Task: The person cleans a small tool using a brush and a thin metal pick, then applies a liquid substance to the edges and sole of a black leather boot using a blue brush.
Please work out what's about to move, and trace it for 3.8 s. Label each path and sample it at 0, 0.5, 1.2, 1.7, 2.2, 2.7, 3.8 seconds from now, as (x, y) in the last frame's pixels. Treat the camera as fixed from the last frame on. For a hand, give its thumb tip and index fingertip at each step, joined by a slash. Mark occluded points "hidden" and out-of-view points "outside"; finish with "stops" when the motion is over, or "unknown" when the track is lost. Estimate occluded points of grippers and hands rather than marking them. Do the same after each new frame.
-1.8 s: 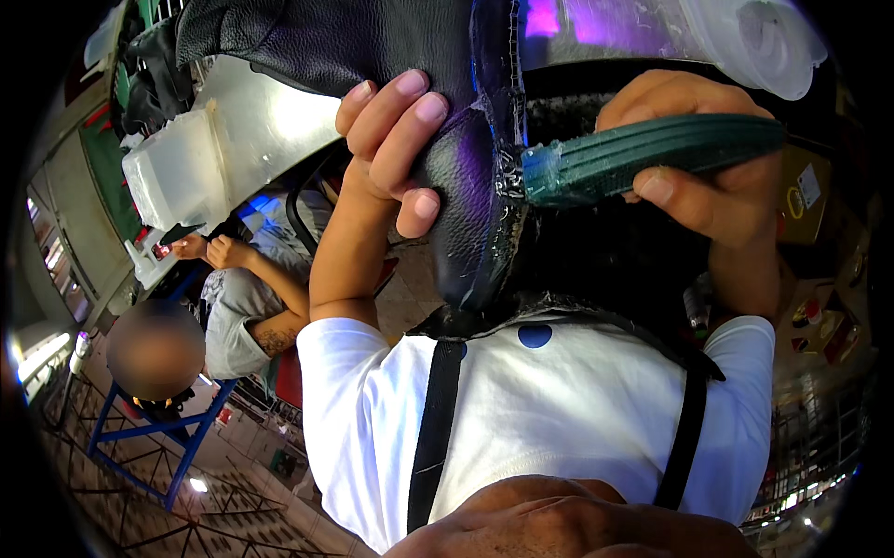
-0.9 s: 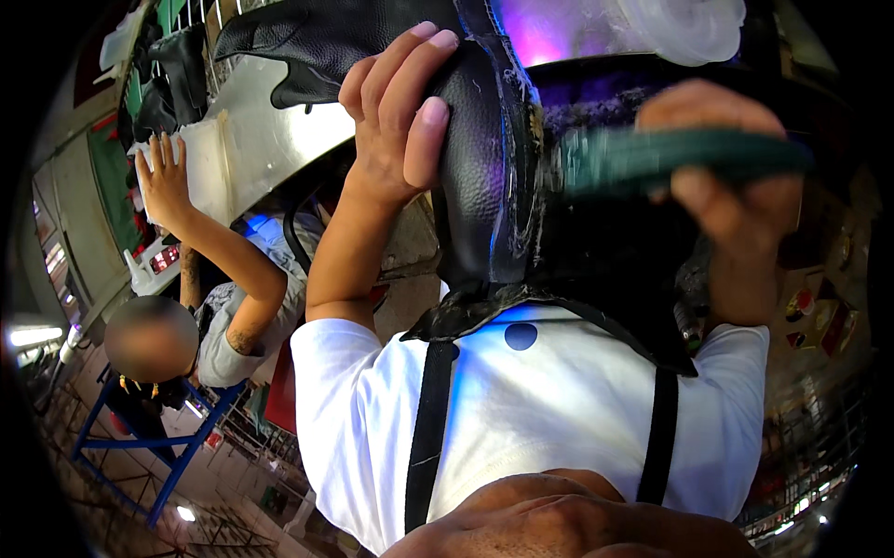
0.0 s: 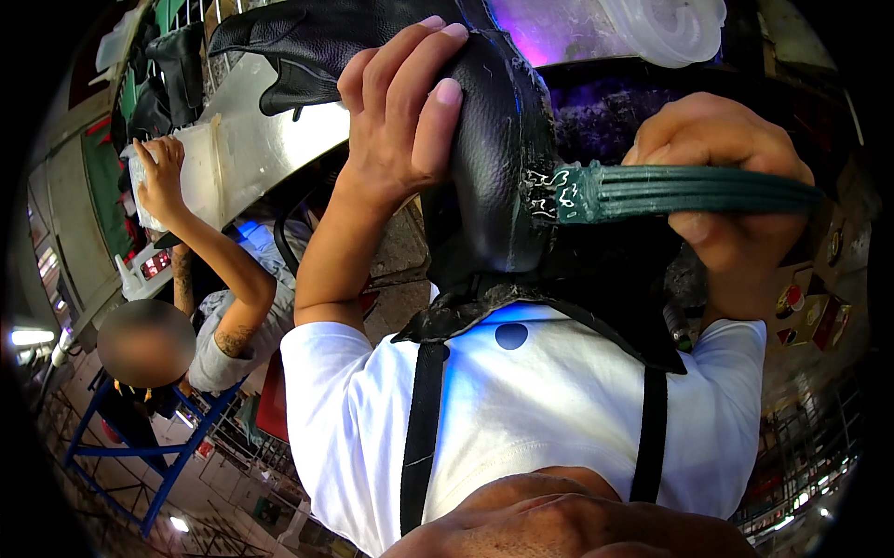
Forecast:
black leather boot: (461, 98) (475, 84) (470, 18) (464, 0) outside outside outside
blue-green handled brush: (670, 191) (708, 240) (787, 156) hidden hidden hidden outside
left hand: (458, 91)/(455, 75) (479, 75)/(478, 19) (484, 58)/outside (480, 74)/outside (492, 61)/outside unknown
right hand: (668, 229)/(665, 159) (694, 287)/(701, 189) (801, 186)/(787, 38) unknown

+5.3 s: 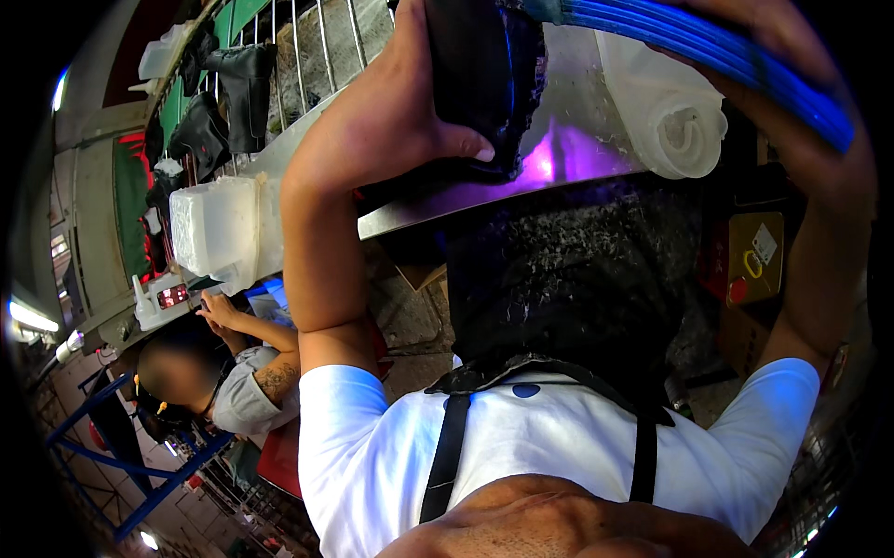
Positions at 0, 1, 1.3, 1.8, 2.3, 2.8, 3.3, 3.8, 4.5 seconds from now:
black leather boot: (472, 84) (373, 95) (345, 145) (388, 99) (470, 206) (462, 229) (469, 243) (475, 243) (491, 233)
blue-green handled brush: (691, 42) (741, 153) (719, 142) (720, 152) (643, 111) (686, 195) (674, 222) (681, 186) (693, 139)
left hand: (493, 152)/outside (446, 189)/(398, 111) (435, 206)/(388, 141) (387, 145)/(346, 87) (424, 128)/(452, 93) (430, 152)/(461, 105) (444, 164)/(467, 109) (456, 172)/(469, 109) (464, 202)/(477, 118)
right hand: (687, 63)/(642, 17) (750, 155)/(746, 139) (716, 143)/(720, 134) (741, 151)/(733, 144) (698, 137)/(653, 116) (705, 227)/(683, 171) (683, 249)/(669, 202) (672, 202)/(667, 165) (687, 151)/(687, 110)

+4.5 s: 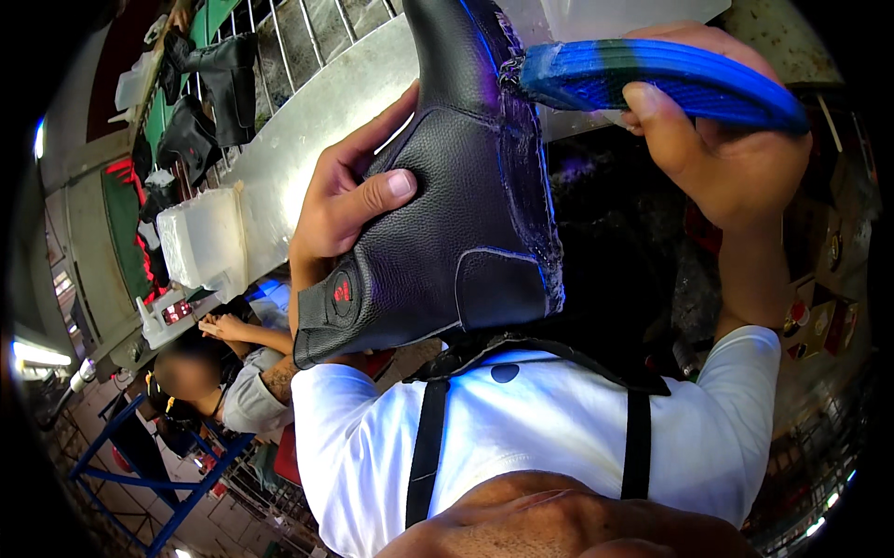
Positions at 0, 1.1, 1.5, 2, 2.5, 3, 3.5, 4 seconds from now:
black leather boot: (447, 209) (421, 211) (411, 225) (393, 235) (357, 222) (324, 227) (297, 232) (332, 222)
blue-green handled brush: (650, 80) (577, 86) (579, 145) (569, 171) (563, 150) (511, 79) (433, 39) (395, 59)
left hand: (410, 182)/(422, 96) (379, 175)/(395, 105) (373, 156)/(388, 103) (337, 151)/(367, 115) (293, 134)/(344, 119) (273, 129)/(324, 110) (270, 224)/(312, 201) (268, 311)/(292, 288)
right hand: (644, 93)/(637, 47) (587, 107)/(583, 75) (599, 175)/(564, 129) (625, 193)/(558, 136) (657, 178)/(577, 96) (616, 133)/(528, 45) (587, 124)/(500, 42) (568, 123)/(486, 45)

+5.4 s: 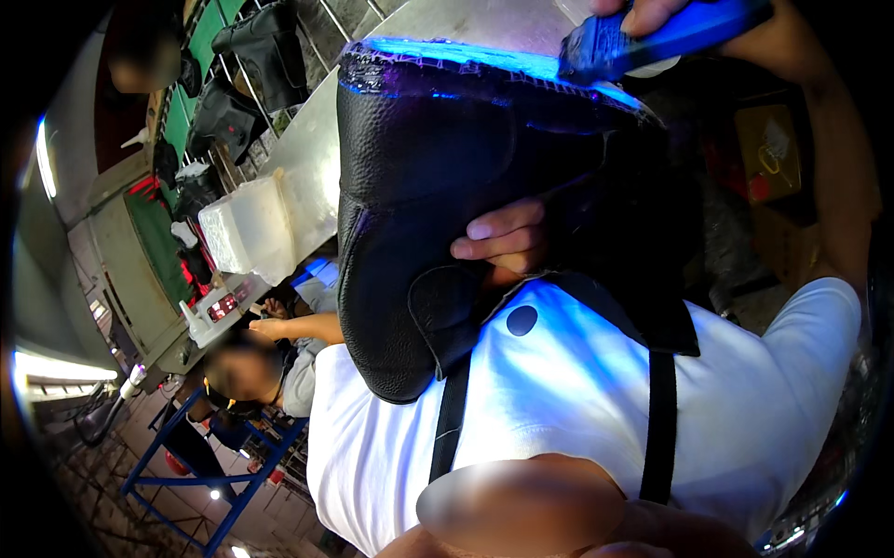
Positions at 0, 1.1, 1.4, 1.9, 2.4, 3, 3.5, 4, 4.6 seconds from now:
black leather boot: (447, 181) (345, 85) outside outside outside stops
blue-green handled brush: (657, 38) outside hidden outside outside outside (643, 16) outside (654, 42)
left hand: (239, 330)/(240, 332) (298, 61)/(344, 28) outside outside outside (432, 22)/(441, 40) (439, 25)/(442, 37) (442, 31)/(443, 36) (453, 28)/(452, 36)

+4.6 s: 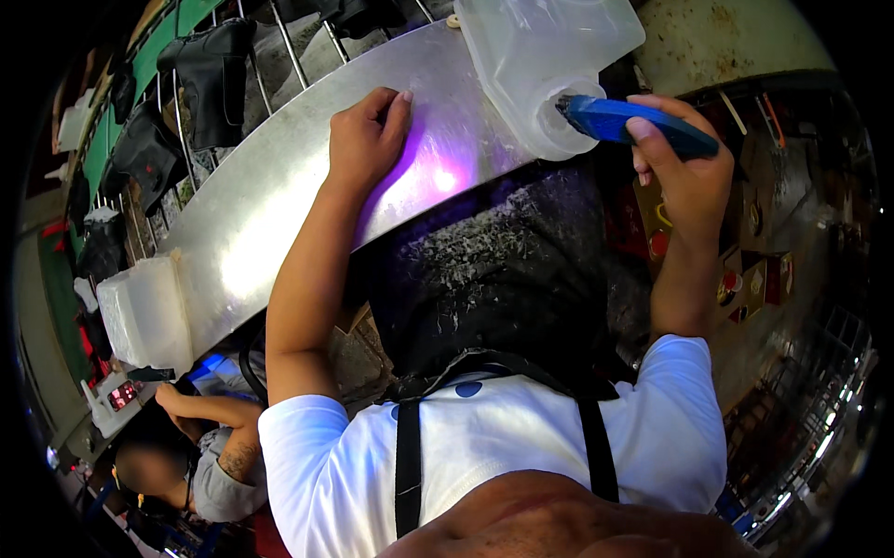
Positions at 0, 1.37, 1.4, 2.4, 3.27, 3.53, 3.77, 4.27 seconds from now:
blue-green handled brush: (631, 124) (602, 132) (591, 130) (354, 230) (359, 231) (336, 239) (344, 238) (350, 238)
left hand: (407, 96)/(401, 105) (413, 91)/(411, 106) (414, 93)/(417, 112) (352, 265)/(380, 211) (342, 266)/(374, 213) (321, 256)/(357, 211) (335, 256)/(372, 212) (338, 264)/(386, 235)
right hand: (635, 117)/(634, 101) (602, 143)/(605, 113) (592, 149)/(599, 113) (401, 285)/(379, 261) (410, 303)/(396, 269) (647, 223)/(641, 195) (794, 132)/(795, 122) unknown

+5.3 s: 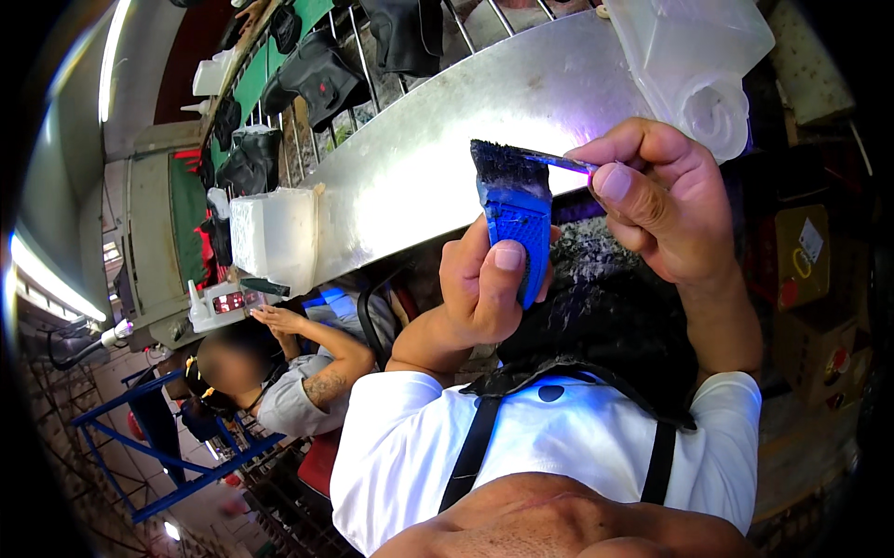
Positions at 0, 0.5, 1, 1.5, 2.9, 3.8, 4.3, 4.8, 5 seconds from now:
blue-green handled brush: (514, 216) (520, 227) (519, 234) (521, 235) (501, 210) (510, 221) (515, 227) stops
thin metal pick tool: (570, 163) (581, 185) (573, 193) (580, 193) (577, 153) (574, 164) (570, 173) (570, 179) (569, 182)
left hand: (504, 241)/(547, 225) (512, 253)/(550, 234) (511, 261)/(552, 238) (512, 262)/(548, 238) (483, 232)/(536, 229) (500, 247)/(541, 236) (505, 253)/(545, 242) stops
right hand: (602, 172)/(582, 166) (605, 196)/(583, 176) (604, 201)/(580, 187) (607, 201)/(584, 188) (615, 166)/(593, 154) (605, 176)/(587, 169) (602, 184)/(588, 177) (598, 190)/(584, 178) (599, 193)/(585, 181)

